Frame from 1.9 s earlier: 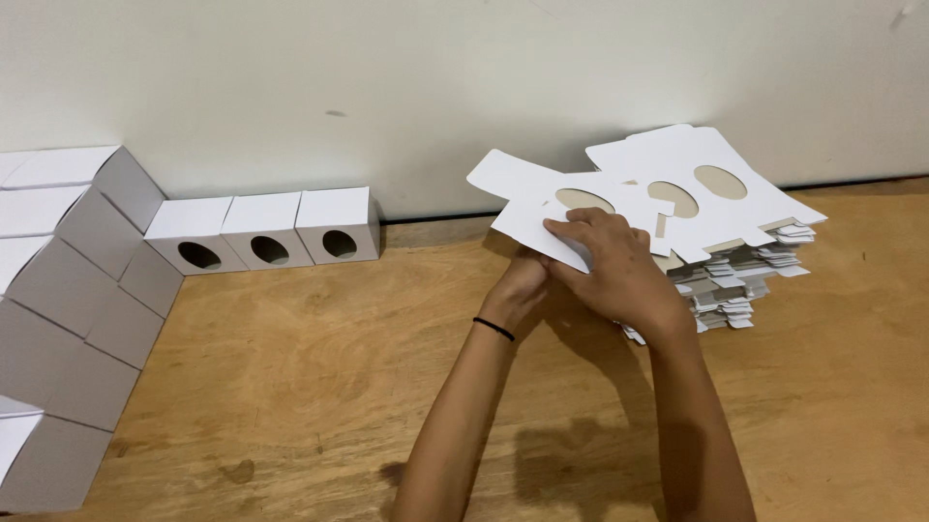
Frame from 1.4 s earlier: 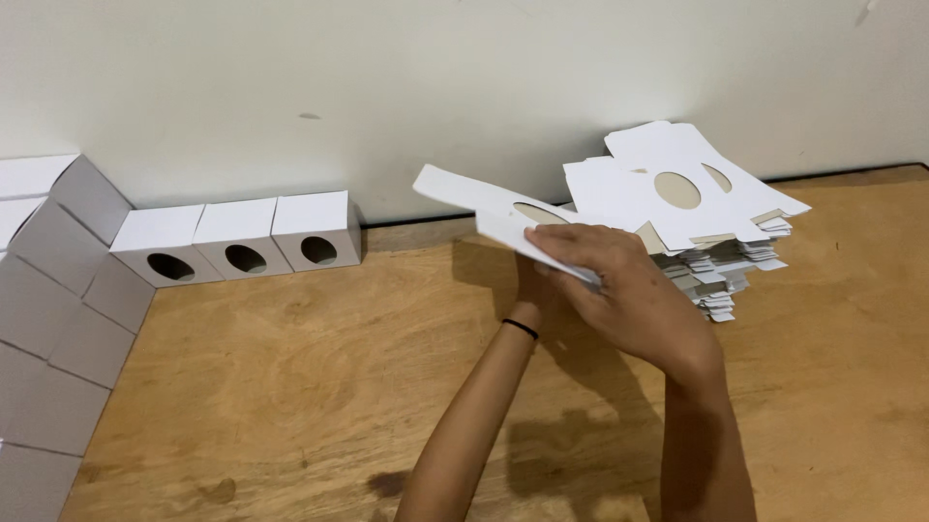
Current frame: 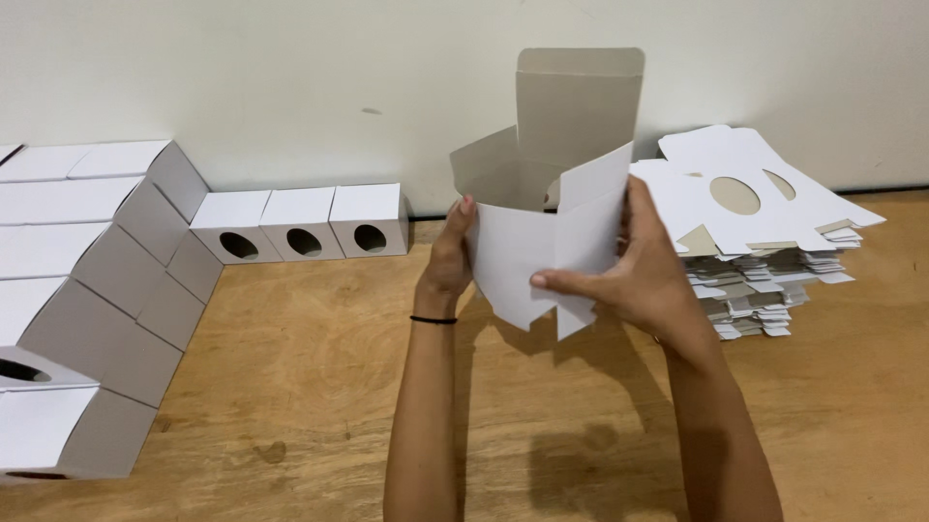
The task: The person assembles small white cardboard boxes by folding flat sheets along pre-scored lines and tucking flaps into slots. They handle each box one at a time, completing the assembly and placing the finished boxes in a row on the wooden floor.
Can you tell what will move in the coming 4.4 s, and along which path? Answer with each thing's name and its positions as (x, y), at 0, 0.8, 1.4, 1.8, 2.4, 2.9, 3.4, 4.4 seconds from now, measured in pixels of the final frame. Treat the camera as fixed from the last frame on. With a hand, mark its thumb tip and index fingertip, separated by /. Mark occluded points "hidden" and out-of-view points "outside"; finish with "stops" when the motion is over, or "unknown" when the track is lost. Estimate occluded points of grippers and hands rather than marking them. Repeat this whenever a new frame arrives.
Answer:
white cardboard box with oval window: (549, 225) (535, 234) (511, 222) (513, 222) (525, 188) (517, 191) (538, 188) (533, 250)
left hand: (472, 205)/(493, 219) (430, 185)/(463, 201) (434, 215)/(500, 216) (443, 210)/(482, 204) (465, 215)/(465, 203) (497, 214)/(428, 164) (528, 220)/(463, 162) (506, 226)/(506, 238)
right hand: (538, 287)/(588, 189) (611, 189)/(582, 195) (535, 308)/(537, 206) (551, 250)/(548, 191) (587, 197)/(592, 185) (570, 200)/(562, 210) (563, 219)/(581, 195) (549, 236)/(560, 205)

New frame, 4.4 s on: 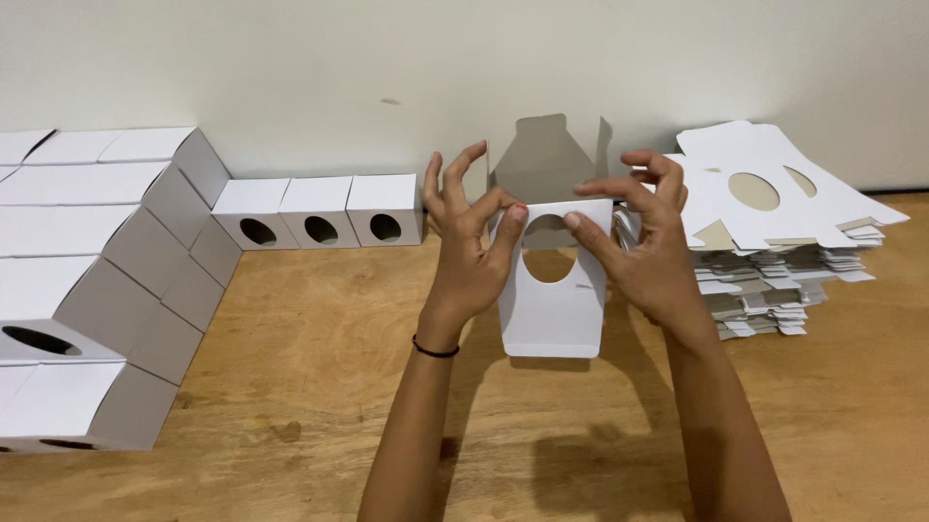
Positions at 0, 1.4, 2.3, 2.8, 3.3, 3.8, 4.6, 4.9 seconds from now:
white cardboard box with oval window: (552, 239) (558, 248) (557, 238) (564, 222) (573, 221) (583, 221) (567, 242) (577, 236)
left hand: (526, 215)/(525, 228) (539, 224)/(533, 237) (554, 256)/(456, 133) (577, 270)/(509, 164) (580, 286)/(525, 173) (589, 297)/(536, 182) (563, 273)/(506, 160) (576, 314)/(572, 194)
right hand: (568, 225)/(580, 195) (592, 222)/(600, 226) (624, 217)/(625, 213) (603, 233)/(617, 206) (626, 219)/(636, 171) (652, 199)/(669, 168) (645, 225)/(628, 200) (619, 205)/(642, 185)

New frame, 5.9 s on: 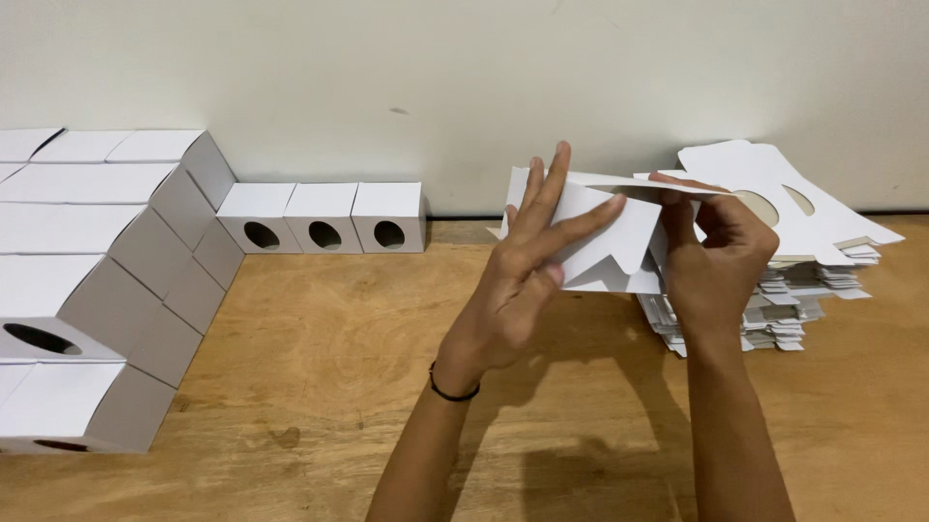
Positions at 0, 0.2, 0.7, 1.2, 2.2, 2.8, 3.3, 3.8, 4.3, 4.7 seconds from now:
white cardboard box with oval window: (598, 229) (600, 227) (579, 212) (586, 208) (570, 224) (586, 226) (572, 229) (581, 231) stops
left hand: (564, 265)/(612, 211) (595, 252)/(612, 222) (522, 224)/(503, 170) (551, 238)/(522, 173) (529, 211)/(519, 180) (575, 235)/(546, 179) (544, 235)/(519, 171) (564, 241)/(542, 181) (593, 260)/(541, 154) (592, 271)/(568, 195)
right hand: (669, 189)/(659, 186) (676, 196)/(666, 188) (617, 251)/(632, 188) (638, 235)/(638, 193) (706, 241)/(627, 204) (611, 249)/(643, 228) (614, 271)/(702, 141) (595, 264)/(630, 180) (595, 246)/(620, 177) (621, 238)/(609, 188)

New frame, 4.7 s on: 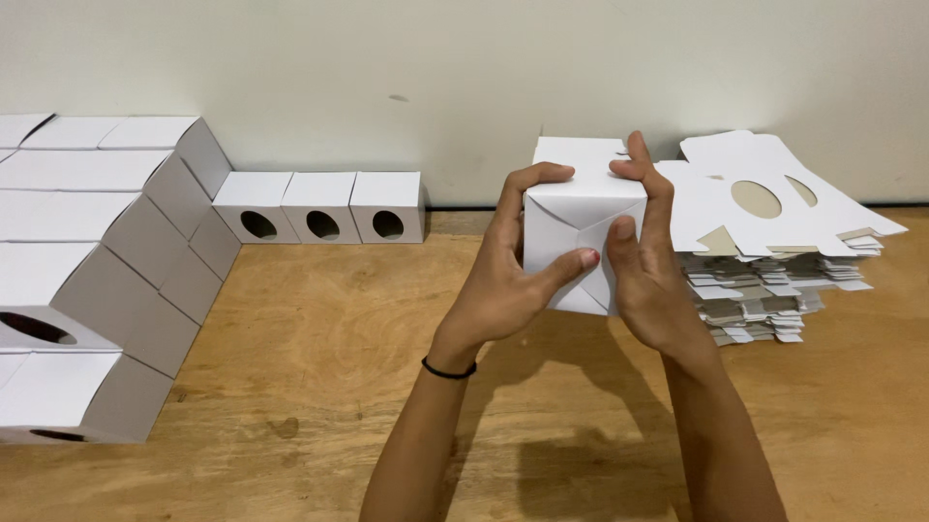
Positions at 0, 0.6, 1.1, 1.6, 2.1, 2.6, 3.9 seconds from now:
white cardboard box with oval window: (582, 225) (562, 231) (575, 217) (567, 188) (557, 213) (547, 233) (595, 235)
left hand: (594, 261)/(570, 184) (525, 200)/(547, 192) (558, 219)/(541, 162) (626, 339)/(619, 219) (553, 223)/(446, 157) (585, 255)/(461, 139) (571, 234)/(556, 242)
right hand: (624, 227)/(612, 176) (559, 285)/(617, 170) (557, 316)/(631, 163) (621, 267)/(654, 159) (561, 295)/(613, 173) (596, 240)/(584, 220) (612, 235)/(606, 216)

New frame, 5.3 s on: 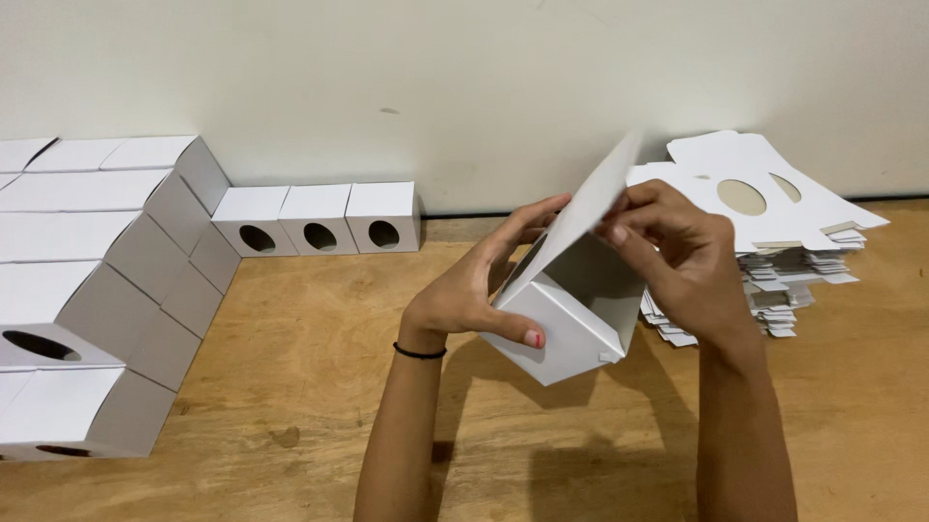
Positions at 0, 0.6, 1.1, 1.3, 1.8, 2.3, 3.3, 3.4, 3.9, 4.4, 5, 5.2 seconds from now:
white cardboard box with oval window: (563, 297) (570, 299) (552, 292) (549, 288) (553, 282) (603, 215) (549, 237) (549, 236) (571, 246) (567, 255) (574, 261) (573, 261)
left hand: (546, 347)/(568, 210) (542, 370)/(578, 226) (526, 355)/(553, 219) (522, 349)/(546, 214) (545, 361)/(533, 192) (628, 261)/(535, 195) (499, 213)/(508, 196) (500, 195)/(484, 167) (548, 223)/(554, 211) (568, 236)/(561, 233) (579, 235)/(568, 237) (576, 235)/(565, 240)
right hand: (614, 239)/(606, 242) (612, 242)/(599, 239) (612, 245)/(599, 247) (616, 249)/(606, 258) (596, 232)/(586, 218) (641, 200)/(633, 185) (566, 246)/(558, 230) (560, 245)/(557, 229) (591, 228)/(592, 219) (579, 243)/(583, 228) (577, 243)/(579, 233) (575, 246)/(576, 234)

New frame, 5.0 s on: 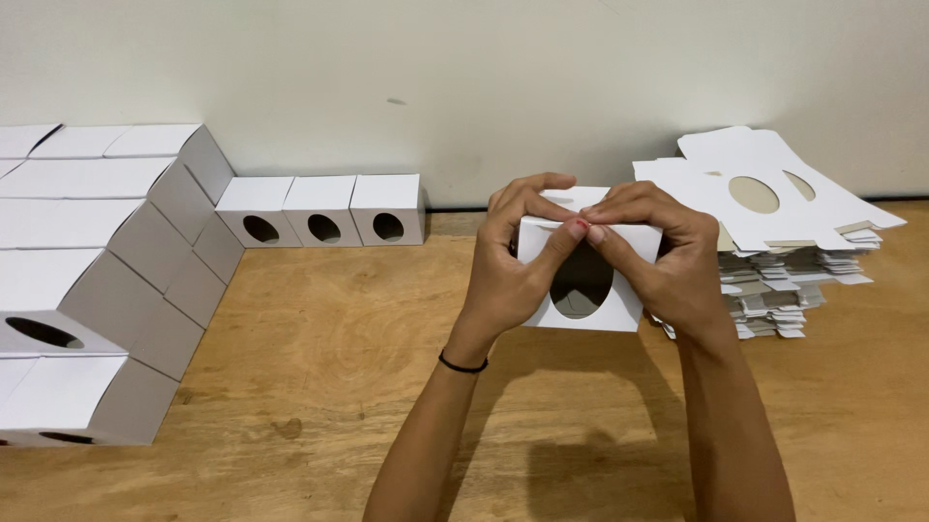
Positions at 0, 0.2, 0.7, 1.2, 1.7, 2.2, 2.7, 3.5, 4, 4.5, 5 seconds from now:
white cardboard box with oval window: (582, 258) (581, 259) (573, 249) (565, 240) (592, 223) (595, 232) (600, 251) (595, 257) (622, 192) (616, 263) (629, 256)
left hand: (588, 232)/(576, 234) (585, 232)/(574, 237) (521, 203)/(560, 210) (506, 208)/(539, 210) (554, 293)/(560, 193) (554, 261)/(533, 171) (553, 233)/(553, 244) (583, 242)/(585, 254) (645, 296)/(656, 231) (640, 343)/(627, 202) (630, 352)/(609, 201)
right hand: (586, 241)/(588, 230) (584, 243)/(585, 231) (615, 220)/(611, 212) (619, 226)/(608, 179) (630, 239)/(641, 170) (649, 238)/(662, 167) (651, 227)/(630, 233) (611, 244)/(607, 235) (676, 193)/(679, 148) (640, 256)/(645, 175) (648, 215)/(676, 180)

